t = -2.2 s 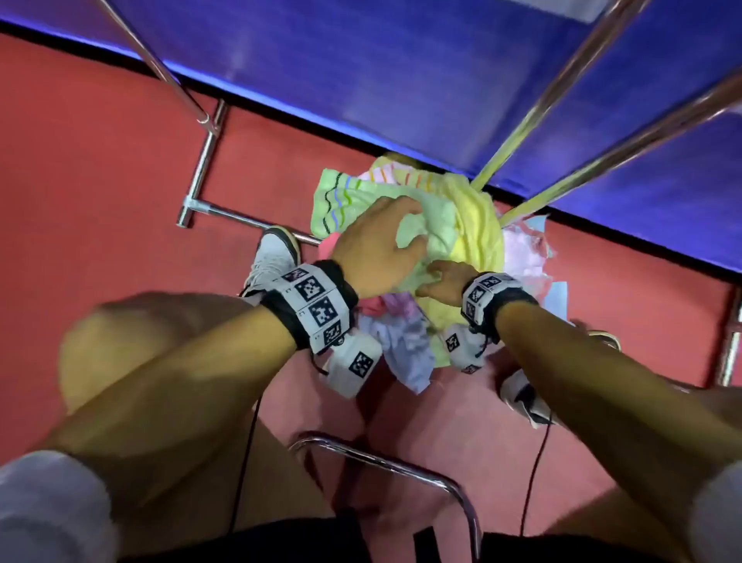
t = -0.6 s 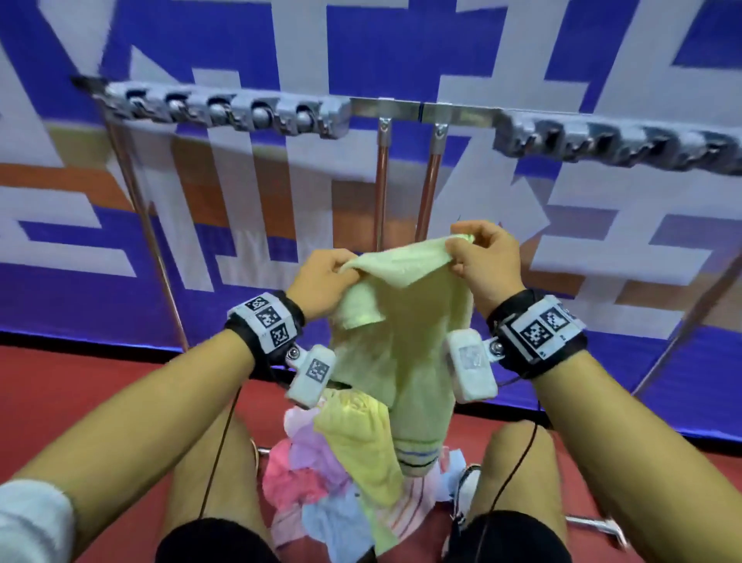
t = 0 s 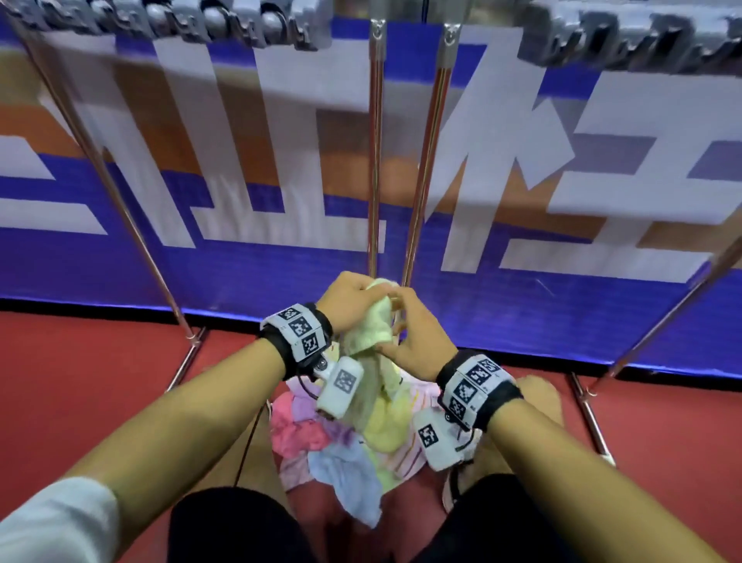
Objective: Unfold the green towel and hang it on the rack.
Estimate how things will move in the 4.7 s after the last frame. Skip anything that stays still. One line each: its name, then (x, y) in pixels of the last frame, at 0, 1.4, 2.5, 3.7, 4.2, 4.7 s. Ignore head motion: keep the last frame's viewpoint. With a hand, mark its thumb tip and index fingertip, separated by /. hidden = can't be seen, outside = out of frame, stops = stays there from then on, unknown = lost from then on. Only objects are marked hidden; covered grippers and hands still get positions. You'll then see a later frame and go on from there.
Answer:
light green towel with stripes: (371, 348) (380, 411) (388, 406) (372, 406) (368, 409) (374, 412)
left hand: (392, 286)/(380, 307) (377, 383)/(376, 388) (343, 368)/(336, 374) (365, 375)/(365, 374) (369, 371)/(370, 364) (374, 375)/(382, 372)
right hand: (378, 344)/(380, 299) (401, 370)/(401, 377) (451, 357)/(452, 354) (403, 388)/(384, 379) (380, 380)/(378, 386) (378, 375)/(389, 390)

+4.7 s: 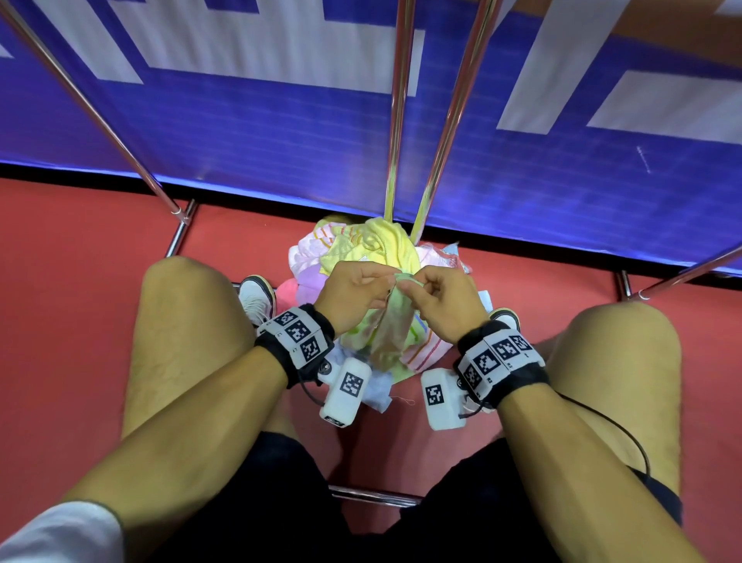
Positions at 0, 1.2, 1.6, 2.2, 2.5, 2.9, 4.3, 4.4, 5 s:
light green towel with stripes: (391, 325) (386, 307) (378, 303) (384, 297) (390, 292) (387, 293) (388, 314) (388, 316) (385, 307)
left hand: (394, 278)/(404, 274) (370, 258)/(378, 257) (332, 249)/(342, 254) (332, 240)/(343, 247) (332, 236)/(344, 241) (339, 241)/(346, 242) (393, 274)/(403, 263) (393, 276)/(405, 264) (387, 276)/(389, 262)
right hand: (400, 278)/(413, 298) (415, 308)/(421, 311) (421, 279)/(432, 290) (435, 258)/(448, 270) (447, 250)/(447, 246) (449, 252)/(447, 257) (405, 273)/(406, 278) (405, 273)/(406, 279) (417, 294)/(407, 282)

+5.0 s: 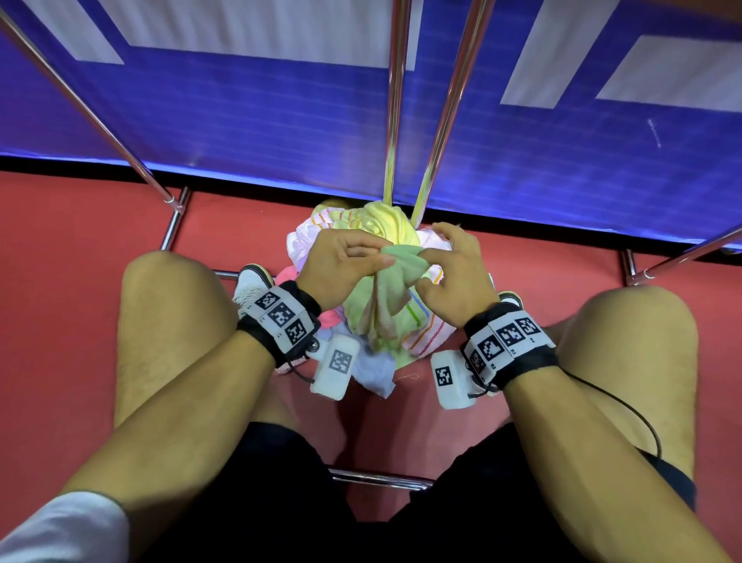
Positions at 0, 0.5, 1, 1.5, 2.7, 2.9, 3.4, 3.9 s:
light green towel with stripes: (387, 296) (391, 289) (392, 217) hidden hidden hidden hidden outside
left hand: (389, 264)/(390, 249) (371, 246)/(371, 228) (363, 121)/(364, 99) unknown
right hand: (420, 281)/(410, 268) (410, 255)/(428, 222) (433, 121)/(445, 128) unknown

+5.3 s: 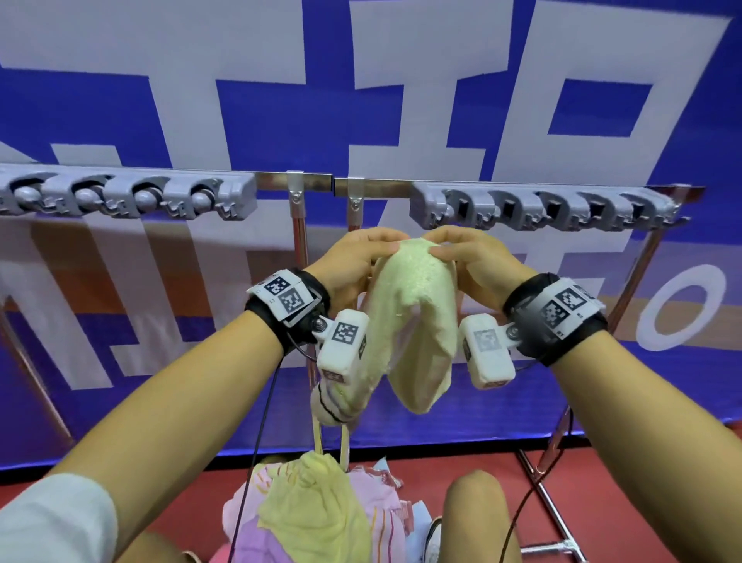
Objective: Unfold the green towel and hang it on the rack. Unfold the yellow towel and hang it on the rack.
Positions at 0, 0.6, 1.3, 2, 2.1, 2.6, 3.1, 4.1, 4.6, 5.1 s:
light green towel with stripes: (403, 313) (435, 266) (441, 304) (434, 284) (435, 292) (413, 356) stops
yellow towel: (315, 511) (315, 511) (315, 511) (315, 511) (315, 511) (315, 511) (315, 511) (276, 452) (277, 453) (288, 470)
left hand: (399, 247)/(411, 247) (419, 194)/(423, 191) (426, 215)/(414, 208) (434, 277)/(435, 278) (427, 302)/(437, 305) (386, 436)/(371, 421) (306, 481)/(298, 456) (254, 435)/(251, 430) (265, 433)/(258, 429) (316, 492)/(309, 487)
right hand: (426, 253)/(423, 250) (468, 199)/(459, 195) (467, 220)/(461, 233) (427, 331)/(415, 293) (411, 348)/(412, 319) (388, 468)/(392, 437) (344, 486)/(342, 467) (299, 520)/(297, 517) (311, 506)/(312, 506) (326, 456)/(326, 448)

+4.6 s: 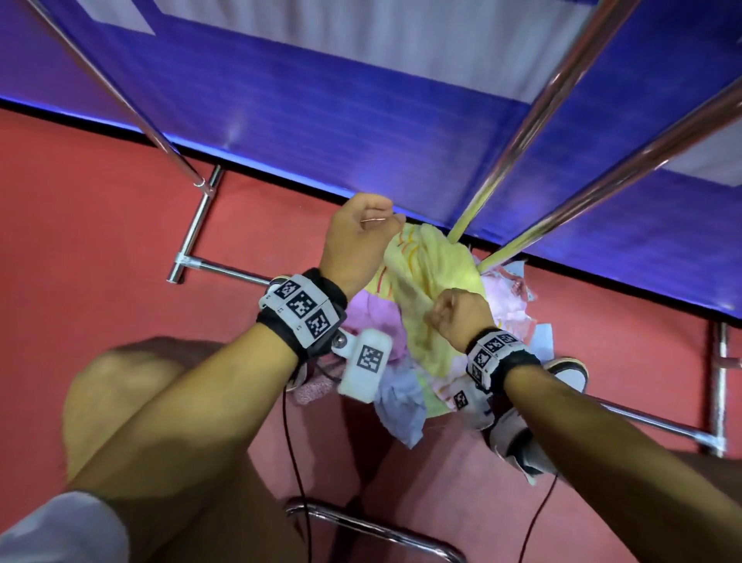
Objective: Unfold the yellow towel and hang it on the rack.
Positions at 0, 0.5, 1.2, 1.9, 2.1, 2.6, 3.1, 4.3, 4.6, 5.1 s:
yellow towel: (427, 284) hidden hidden hidden outside outside outside hidden hidden hidden
left hand: (402, 220)/(392, 210) (474, 357)/(458, 335) (502, 398)/(516, 361) (482, 408)/(495, 381) (431, 336)/(451, 327) (380, 302)/(388, 296) (391, 317)/(396, 322) (492, 382)/(504, 384) (495, 382)/(514, 383) (502, 391)/(530, 401)
right hand: (434, 315)/(436, 317) (546, 361)/(572, 367) (483, 540)/(534, 419) (496, 397)/(506, 415) (502, 397)/(521, 396) (559, 391)/(582, 412) (572, 396)/(584, 393) (506, 396)/(508, 407) (509, 388)/(511, 404) (506, 387)/(516, 408)

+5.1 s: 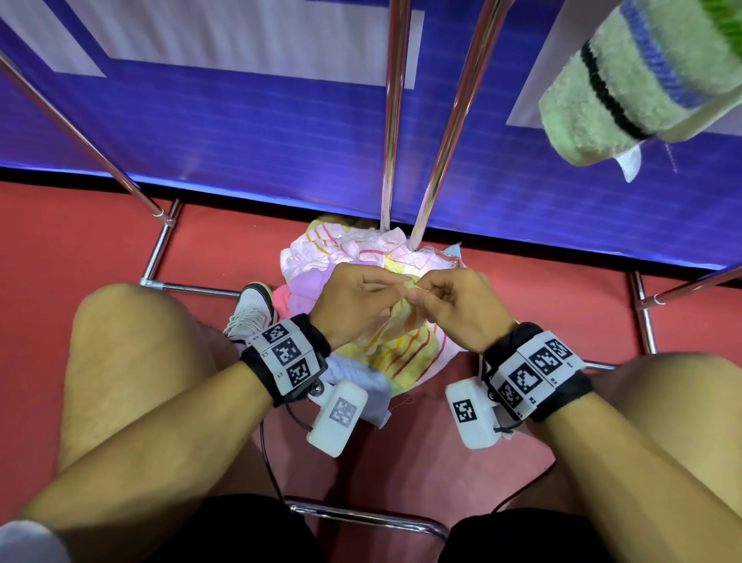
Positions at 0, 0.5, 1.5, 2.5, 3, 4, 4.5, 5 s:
yellow towel: (397, 333) (393, 336) (390, 333) (386, 317) (378, 292) (388, 302) (381, 286) (388, 305)
left hand: (401, 290)/(415, 284) (409, 296)/(411, 292) (402, 291)/(403, 289) (382, 263)/(385, 258) (332, 239)/(339, 236) (359, 260)/(358, 262) (344, 231)/(344, 231) (384, 265)/(381, 263)
right hand: (406, 289)/(418, 307) (403, 294)/(413, 311) (402, 293)/(418, 311) (418, 302)/(436, 310) (437, 269)/(442, 276) (456, 271)/(449, 264) (452, 269)/(435, 251) (421, 280)/(414, 274)

